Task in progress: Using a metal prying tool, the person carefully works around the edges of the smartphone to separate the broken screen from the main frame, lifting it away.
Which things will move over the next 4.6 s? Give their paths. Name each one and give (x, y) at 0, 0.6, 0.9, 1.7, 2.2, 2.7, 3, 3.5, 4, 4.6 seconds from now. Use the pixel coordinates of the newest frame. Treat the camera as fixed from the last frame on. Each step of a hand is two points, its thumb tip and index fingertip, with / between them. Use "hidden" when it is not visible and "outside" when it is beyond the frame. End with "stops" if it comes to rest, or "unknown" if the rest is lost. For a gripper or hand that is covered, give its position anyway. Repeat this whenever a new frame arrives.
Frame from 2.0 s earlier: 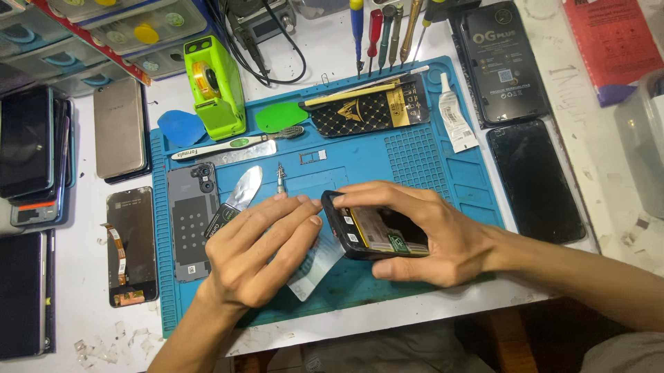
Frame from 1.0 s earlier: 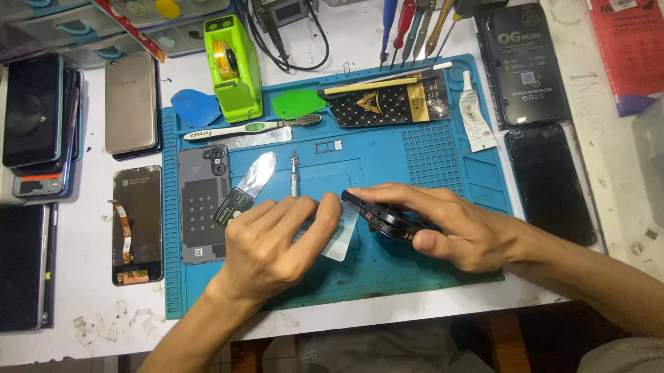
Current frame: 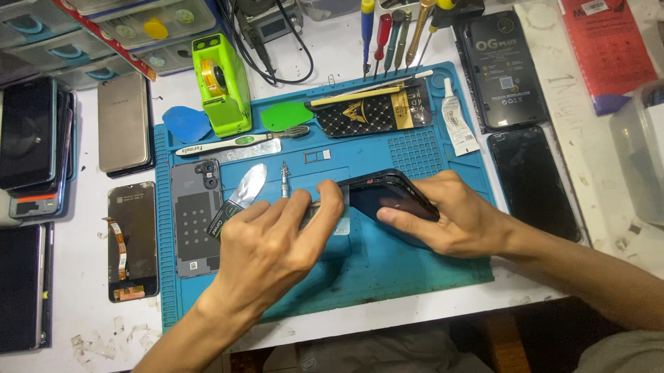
black smartphone with exposed battery: (392, 200) (391, 198) (392, 199) (392, 207) (389, 219) (394, 208) (396, 206) (398, 205) (396, 212) (392, 226)
black phone midframe: (392, 197) (391, 195) (392, 196) (392, 203) (388, 216) (394, 204) (396, 203) hidden hidden hidden
thin translucent plastic card: (338, 216) (336, 210) (338, 208) (325, 221) (324, 249) (327, 225) (329, 220) (333, 199) (335, 189) (337, 216)
left hand: (329, 191)/(327, 196) (282, 197)/(325, 193) (297, 192)/(329, 191) (287, 212)/(324, 204) (324, 219)/(322, 222) (310, 215)/(335, 204) (304, 223)/(337, 198) (326, 199)/(347, 188) (337, 189)/(353, 190) (299, 225)/(333, 207)
right hand: (384, 221)/(417, 225) (382, 217)/(415, 222) (383, 218)/(416, 222) (385, 230)/(388, 225) (385, 246)/(382, 223) (389, 233)/(388, 214) (389, 226)/(396, 214) (382, 201)/(382, 209) (378, 215)/(369, 207) (381, 233)/(378, 222)

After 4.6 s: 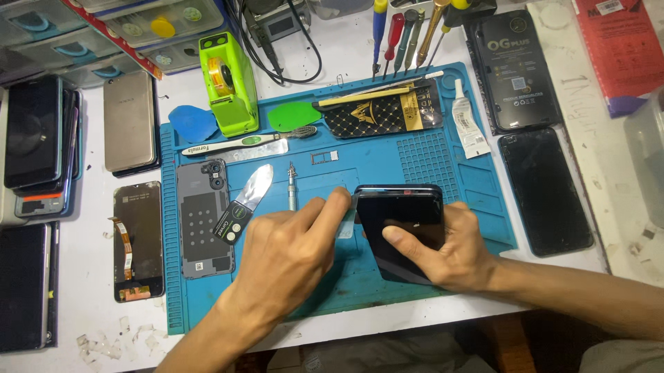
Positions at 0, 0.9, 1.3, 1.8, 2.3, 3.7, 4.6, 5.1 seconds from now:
black smartphone with exposed battery: (402, 230) (421, 219) (446, 218) (450, 222) (415, 218) (415, 196) (418, 228) (416, 239)
black phone midframe: hidden (421, 219) (446, 218) (450, 222) (415, 213) hidden (418, 228) (416, 239)
thin translucent plastic card: (347, 220) (350, 277) (363, 276) (366, 273) (352, 237) hidden (359, 218) (354, 205)
left hand: (308, 229)/(343, 211) (357, 243)/(349, 240) (358, 254)/(354, 251) (365, 262)/(355, 254) (353, 233)/(357, 226) (360, 208)/(356, 211) (363, 218)/(358, 218) (363, 219)/(362, 212)
right hand: (391, 238)/(387, 226) (397, 240)/(396, 236) (418, 255)/(417, 258) (416, 264)/(415, 267) (396, 240)/(404, 219) (395, 212)/(397, 194) (408, 271)/(410, 270) (408, 279)/(403, 280)

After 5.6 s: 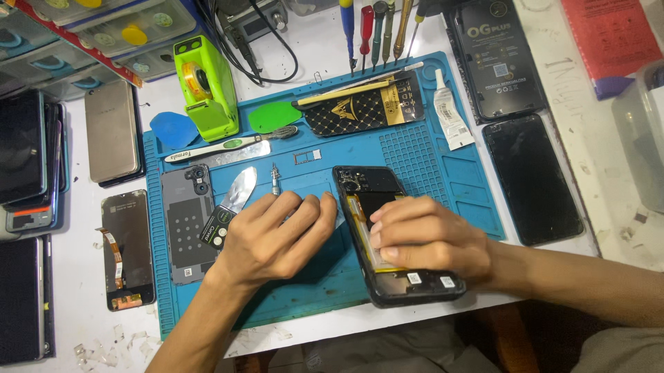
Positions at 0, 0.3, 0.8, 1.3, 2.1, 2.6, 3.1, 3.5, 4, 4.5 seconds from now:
black smartphone with exposed battery: (394, 236) (409, 194) (402, 179) (409, 164) (407, 153) (407, 145) (393, 175) (361, 189) (327, 193) (344, 195)
black phone midframe: (394, 236) (409, 184) (400, 153) (406, 137) (405, 130) (405, 130) (392, 170) (360, 187) (327, 193) (344, 195)
thin translucent plastic card: (320, 201) (330, 215) (322, 209) hidden hidden (287, 199) (278, 214) stops
silver precision screwdriver: (276, 182) (276, 182) (276, 182) (276, 182) (255, 182) (248, 186) (241, 190) hidden hidden hidden
left hand: (334, 217)/(333, 208) (321, 199)/(330, 196) (296, 217)/(311, 207) (309, 209)/(317, 206) (307, 208)/(313, 203) (294, 174)/(282, 144) (318, 207)/(338, 167) (301, 207)/(298, 133) (288, 226)/(255, 122) (324, 233)/(287, 139)
right hand: (380, 276)/(380, 265) (385, 208)/(410, 199) (389, 187)/(392, 168) (409, 171)/(416, 130) (411, 155)/(417, 113) (430, 152)/(430, 114) (420, 194)/(432, 171) (395, 215)/(393, 202) (372, 287)/(335, 168) (359, 245)/(344, 171)

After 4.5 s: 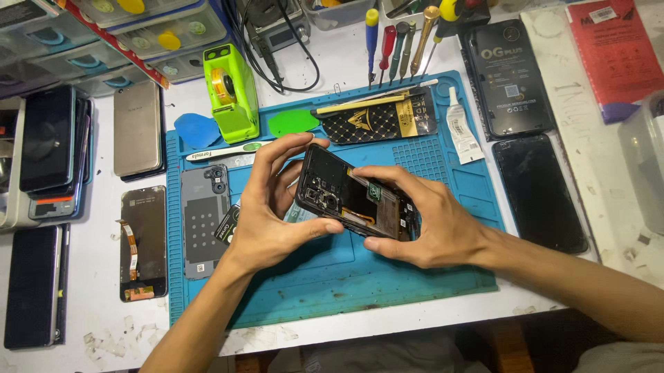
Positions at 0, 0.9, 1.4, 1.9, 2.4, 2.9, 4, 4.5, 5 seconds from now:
black smartphone with exposed battery: (359, 200) (355, 202) (357, 199) (370, 212) (372, 209) (366, 218) (378, 215) (384, 214) (388, 188)
black phone midframe: (359, 200) (355, 202) (357, 199) (370, 212) (372, 209) (366, 218) (375, 218) (377, 220) (378, 192)
thin translucent plastic card: (295, 212) (295, 212) (295, 212) hidden hidden hidden hidden hidden (322, 189)
left hand: (339, 234)/(308, 145) (342, 223)/(319, 151) (337, 221)/(330, 159) (325, 197)/(332, 151) (327, 196)/(333, 156) (348, 201)/(334, 162) (382, 198)/(327, 174) (359, 180)/(329, 161) (334, 207)/(303, 168)
right hand: (369, 249)/(358, 178) (376, 243)/(358, 177) (364, 259)/(365, 176) (387, 206)/(357, 186) (394, 184)/(345, 200) (385, 203)/(343, 204) (390, 196)/(347, 224) (387, 208)/(347, 203) (388, 196)/(373, 161)

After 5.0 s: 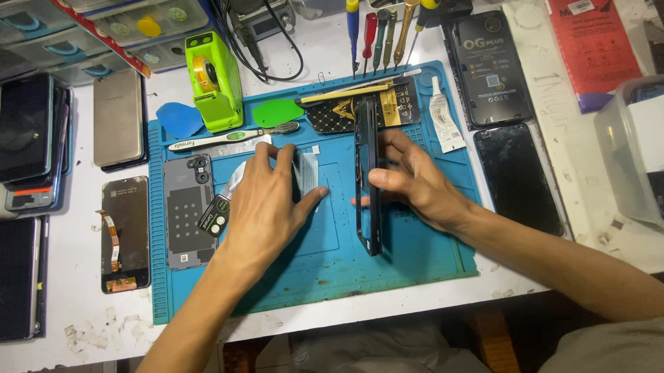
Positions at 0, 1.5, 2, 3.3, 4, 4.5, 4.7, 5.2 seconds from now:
black smartphone with exposed battery: (371, 174) (350, 188) (347, 187) (345, 194) (348, 184) (341, 182) (342, 178) (302, 195)
black phone midframe: (362, 178) (335, 180) (329, 182) (326, 187) (369, 164) (375, 175) (373, 177) (353, 188)
thin translucent plastic card: (307, 176) (295, 237) (294, 233) (269, 197) (267, 178) stops
left hand: (320, 195)/(289, 156) (299, 223)/(282, 228) (297, 227)/(277, 231) (278, 175)/(268, 182) (378, 232)/(319, 148) (349, 216)/(333, 156) (332, 209)/(336, 163) (293, 202)/(320, 176)
right hand: (370, 181)/(358, 148) (364, 201)/(364, 159) (363, 200)/(366, 169) (358, 205)/(360, 188) (357, 186)/(370, 195) (388, 183)/(374, 144) (384, 193)/(372, 147) (384, 181)/(381, 168)

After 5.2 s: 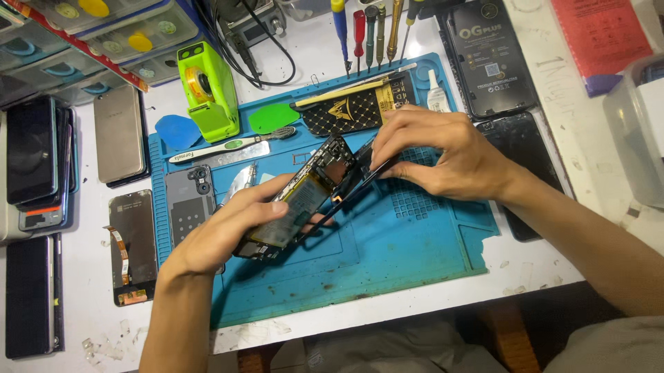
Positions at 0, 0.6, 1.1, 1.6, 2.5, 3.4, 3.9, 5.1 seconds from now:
black smartphone with exposed battery: (298, 202) (333, 222) (326, 211) (325, 224) (327, 221) (322, 222) stops
black phone midframe: (348, 193) (371, 210) (356, 225) (345, 235) (343, 234) (343, 234) (345, 237) (336, 228)
left hand: (288, 211)/(316, 181) (315, 213)/(338, 201) (323, 226)/(321, 195) (324, 201)/(346, 186) (313, 194)/(328, 177) (319, 187)/(325, 166) (314, 191)/(329, 196) (308, 171)/(330, 191)
right hand: (380, 183)/(375, 171) (373, 159)/(366, 138) (364, 184)/(364, 169) (366, 213)/(366, 192) (389, 258)/(364, 204) (389, 258)/(366, 203) (385, 251)/(372, 207) (381, 205)/(390, 209)

